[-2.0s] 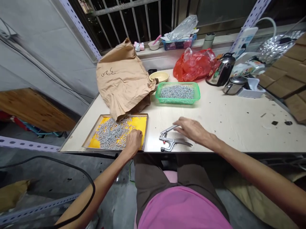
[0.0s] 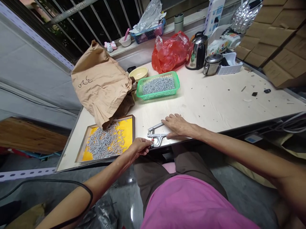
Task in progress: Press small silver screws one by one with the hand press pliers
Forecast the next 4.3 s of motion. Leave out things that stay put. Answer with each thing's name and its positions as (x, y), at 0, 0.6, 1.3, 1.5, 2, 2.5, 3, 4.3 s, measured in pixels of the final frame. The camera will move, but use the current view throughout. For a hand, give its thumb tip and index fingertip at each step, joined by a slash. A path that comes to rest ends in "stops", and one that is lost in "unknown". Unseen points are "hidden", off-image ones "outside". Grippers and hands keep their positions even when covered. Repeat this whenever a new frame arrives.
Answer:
silver hand press pliers: (159, 134) (165, 132) (166, 134) (166, 133) (159, 134) (157, 131) (153, 133) (157, 137)
left hand: (157, 141)/(150, 146) (163, 138)/(166, 127) (167, 137)/(167, 131) (167, 136)/(166, 131) (176, 147)/(174, 136) (179, 149)/(175, 138) (180, 152)/(176, 139) (122, 139)/(123, 140)
right hand: (168, 137)/(164, 124) (169, 137)/(162, 123) (171, 135)/(172, 134) (171, 135)/(172, 135) (170, 126)/(171, 124) (152, 143)/(154, 143) (144, 144)/(145, 145) (163, 140)/(162, 138)

